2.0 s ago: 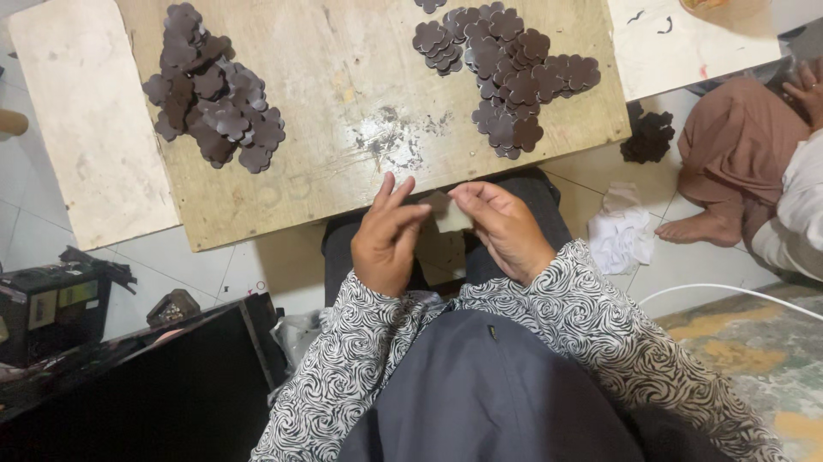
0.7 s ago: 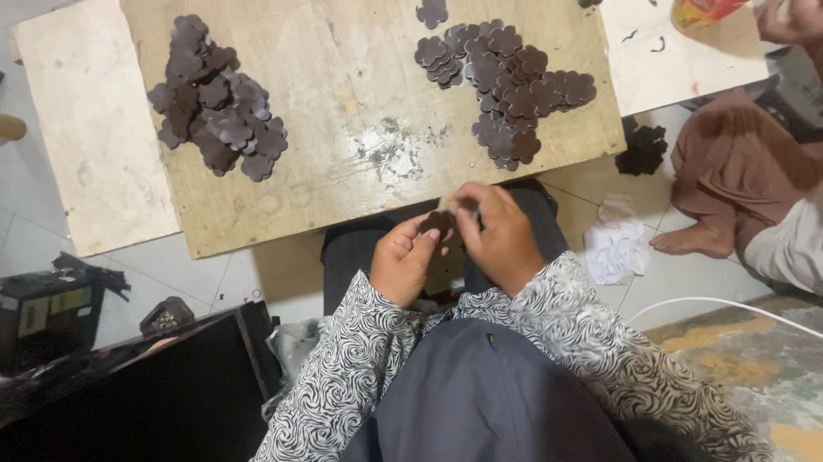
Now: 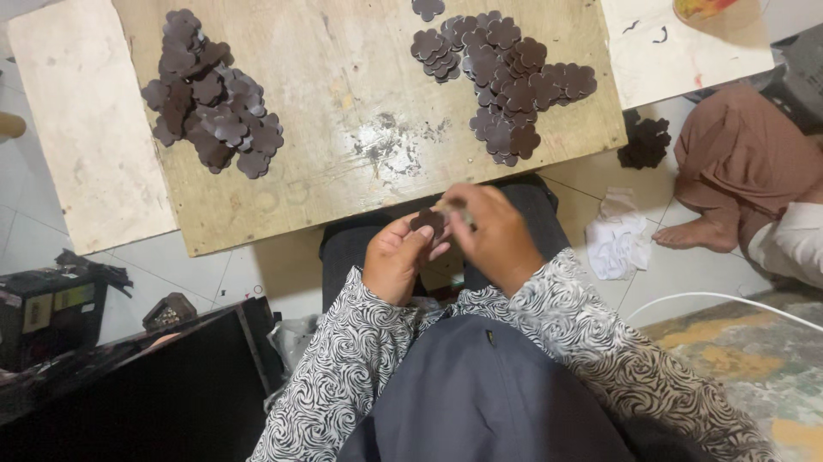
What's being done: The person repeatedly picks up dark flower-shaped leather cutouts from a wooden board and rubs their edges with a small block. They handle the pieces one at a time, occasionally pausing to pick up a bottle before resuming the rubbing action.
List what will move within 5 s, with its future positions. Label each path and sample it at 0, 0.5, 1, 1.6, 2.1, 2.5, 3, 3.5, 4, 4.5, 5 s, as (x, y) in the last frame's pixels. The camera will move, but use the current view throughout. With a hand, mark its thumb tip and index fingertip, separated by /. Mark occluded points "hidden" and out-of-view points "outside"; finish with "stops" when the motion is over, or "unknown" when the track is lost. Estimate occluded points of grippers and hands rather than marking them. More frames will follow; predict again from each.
small pale yellow rubbing block: (444, 205) (441, 210) (450, 220) (448, 209) (446, 200) (441, 207) (435, 223) (443, 221) (448, 218) (432, 230) (432, 224)
left hand: (425, 229)/(434, 214) (407, 228)/(424, 214) (409, 225)/(426, 212) (412, 220)/(433, 209) (420, 240)/(437, 226) (421, 237)/(438, 223) (408, 221)/(431, 210) (431, 232)/(433, 217) (422, 220)/(429, 208) (434, 239)/(439, 224) (434, 238)/(444, 225)
right hand: (452, 214)/(452, 197) (448, 217)/(452, 196) (447, 225)/(446, 205) (434, 246)/(434, 226) (450, 209)/(452, 195) (453, 216)/(449, 199) (440, 234)/(442, 219) (443, 232)/(444, 198) (450, 220)/(456, 198) (437, 228)/(431, 207) (432, 226)/(434, 206)

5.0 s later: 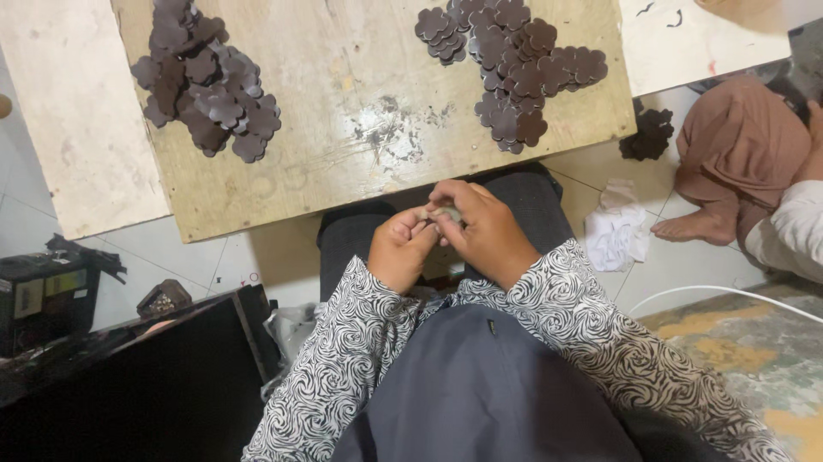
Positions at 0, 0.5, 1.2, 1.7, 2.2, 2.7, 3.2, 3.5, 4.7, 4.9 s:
small pale yellow rubbing block: (436, 212) (456, 209) (435, 216) (449, 204) (437, 192) (472, 206) (437, 210) (424, 207) (431, 201) (435, 197)
dark brown leather flower cutout: (427, 223) (433, 217) (432, 215) (431, 213) (431, 216) (438, 212) (426, 208) (425, 208) (421, 209) (418, 203)
left hand: (436, 227)/(447, 213) (437, 226)/(445, 213) (435, 225)/(450, 211) (434, 223)/(448, 204) (437, 224)/(448, 201) (437, 226)/(446, 205) (429, 220)/(443, 200) (439, 226)/(454, 216) (408, 207)/(429, 199) (403, 209)/(427, 200)
right hand: (436, 214)/(438, 193) (447, 204)/(451, 189) (444, 217)/(444, 199) (459, 190)/(466, 178) (444, 212)/(444, 195) (452, 200)/(462, 188) (438, 216)/(437, 193) (434, 212)/(436, 196) (435, 221)/(437, 206) (435, 237)/(430, 216)

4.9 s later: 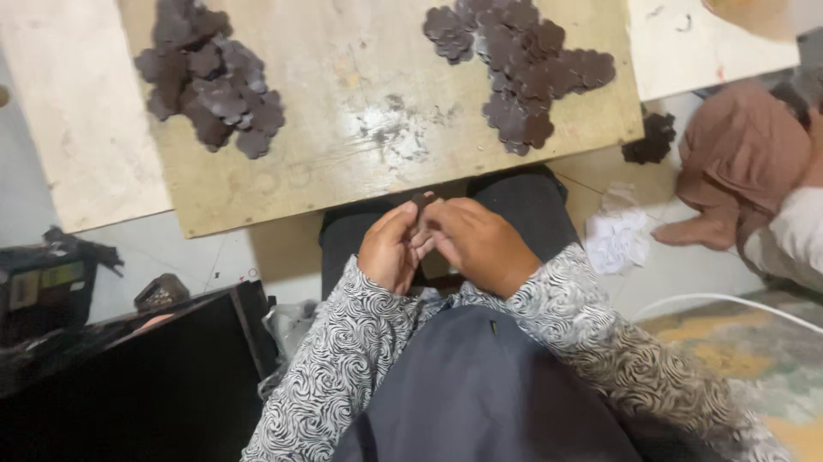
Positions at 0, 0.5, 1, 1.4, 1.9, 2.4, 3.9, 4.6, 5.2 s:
small pale yellow rubbing block: (441, 198) (451, 191) (486, 172) (486, 170) (488, 169) (491, 167) (453, 202) (433, 209) (445, 201)
dark brown leather flower cutout: (422, 203) (211, 108) hidden hidden hidden hidden hidden hidden hidden
dark brown leather flower cutout: hidden hidden (442, 21) (445, 20) (445, 43) (423, 174) (448, 215) (434, 197) (428, 206)
left hand: (407, 209)/(431, 200) (228, 126)/(215, 106) (402, 125)/(368, 93) (459, 37)/(424, 21) (441, 49)/(435, 43) (421, 179)/(424, 175) (452, 214)/(461, 187) (421, 207)/(442, 197) (409, 204)/(436, 188)
right hand: (439, 237)/(435, 217) (455, 200)/(468, 179) (501, 165)/(519, 147) (504, 164)/(518, 148) (504, 166)/(518, 150) (508, 163)/(524, 147) (469, 210)/(467, 195) (447, 233)/(448, 215) (453, 220)/(454, 204)

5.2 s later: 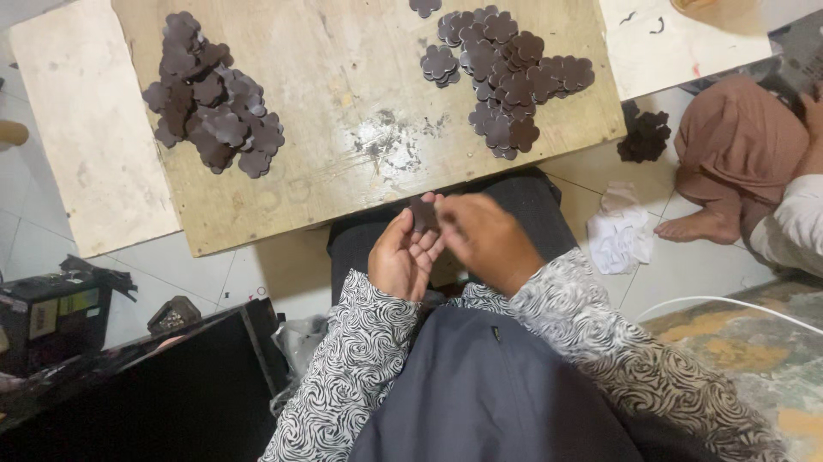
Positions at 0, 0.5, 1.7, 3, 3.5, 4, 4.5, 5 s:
small pale yellow rubbing block: (436, 207) (445, 200) (426, 244) (423, 226) (428, 223) (434, 218) (445, 208) (440, 214)
dark brown leather flower cutout: (423, 213) (429, 217) hidden hidden hidden (436, 235) (442, 230) (431, 227)
left hand: (404, 213)/(430, 195) (413, 219)/(434, 211) (445, 246)/(449, 232) (435, 231)/(448, 230) (439, 229)/(454, 229) (438, 232)/(450, 221) (433, 234)/(447, 222) (412, 223)/(432, 216)
right hand: (446, 225)/(446, 209) (451, 211)/(458, 194) (442, 242)/(435, 225) (443, 229)/(441, 217) (443, 227)/(443, 214) (445, 224)/(445, 209) (452, 215)/(454, 200) (446, 228)/(448, 214)

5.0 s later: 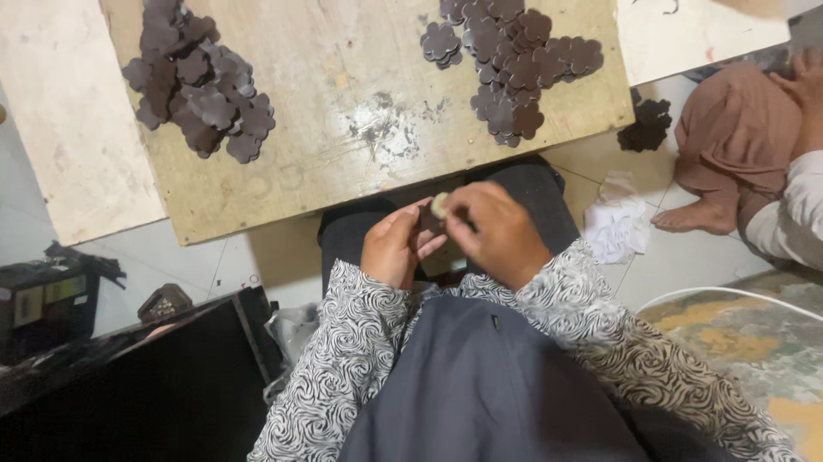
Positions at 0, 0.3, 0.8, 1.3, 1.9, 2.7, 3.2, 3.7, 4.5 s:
small pale yellow rubbing block: (440, 204) (439, 227) (444, 195) (427, 217) (445, 200) (444, 198) (448, 191) (452, 186) (462, 191)
dark brown leather flower cutout: (430, 217) (419, 214) (430, 215) (431, 215) (432, 214) (415, 201) (418, 205) (428, 209) (434, 209)
left hand: (409, 212)/(430, 205) (397, 210)/(416, 201) (406, 209)/(428, 201) (435, 223)/(444, 198) (425, 221)/(433, 192) (400, 210)/(410, 203) (403, 212)/(422, 210) (411, 210)/(428, 206) (420, 217)/(435, 198)
right hand: (447, 219)/(449, 204) (446, 233)/(443, 222) (450, 209)/(452, 198) (443, 228)/(441, 214) (454, 210)/(455, 195) (446, 216)/(448, 207) (444, 231)/(440, 219) (459, 196)/(465, 182) (462, 192)/(466, 180)

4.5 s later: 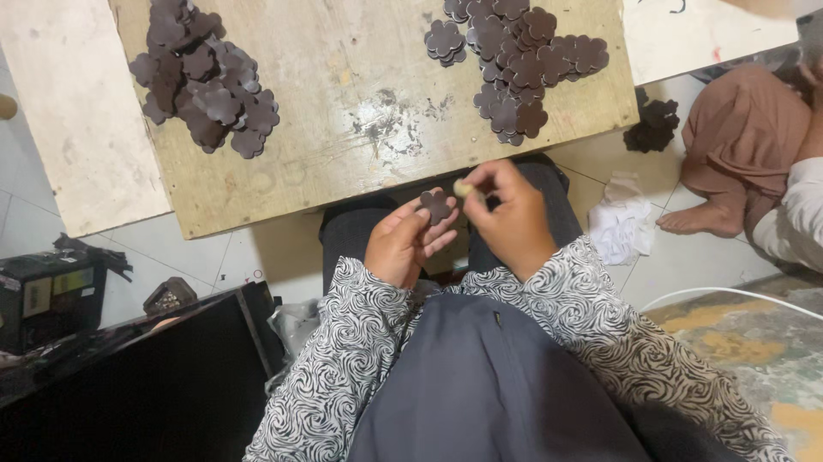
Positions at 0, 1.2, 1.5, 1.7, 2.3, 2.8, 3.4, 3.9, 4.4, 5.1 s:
small pale yellow rubbing block: (463, 189) (429, 211) (455, 192) (440, 216) (446, 201) (450, 189) (434, 202) (448, 196) (449, 194) (455, 196)
left hand: (422, 215)/(437, 196) (431, 217)/(449, 204) (421, 216)/(436, 198) (418, 214)/(434, 196) (411, 219)/(425, 202) (416, 218)/(432, 201) (423, 218)/(441, 205) (420, 221)/(436, 206) (411, 219)/(428, 206) (427, 222)/(430, 212)
right hand: (463, 190)/(468, 178) (447, 219)/(446, 203) (462, 205)/(467, 188) (445, 223)/(442, 206) (451, 217)/(451, 203) (456, 210)/(455, 196) (445, 221)/(439, 202) (455, 205)/(454, 184) (452, 207)/(455, 192) (471, 188)/(476, 168)

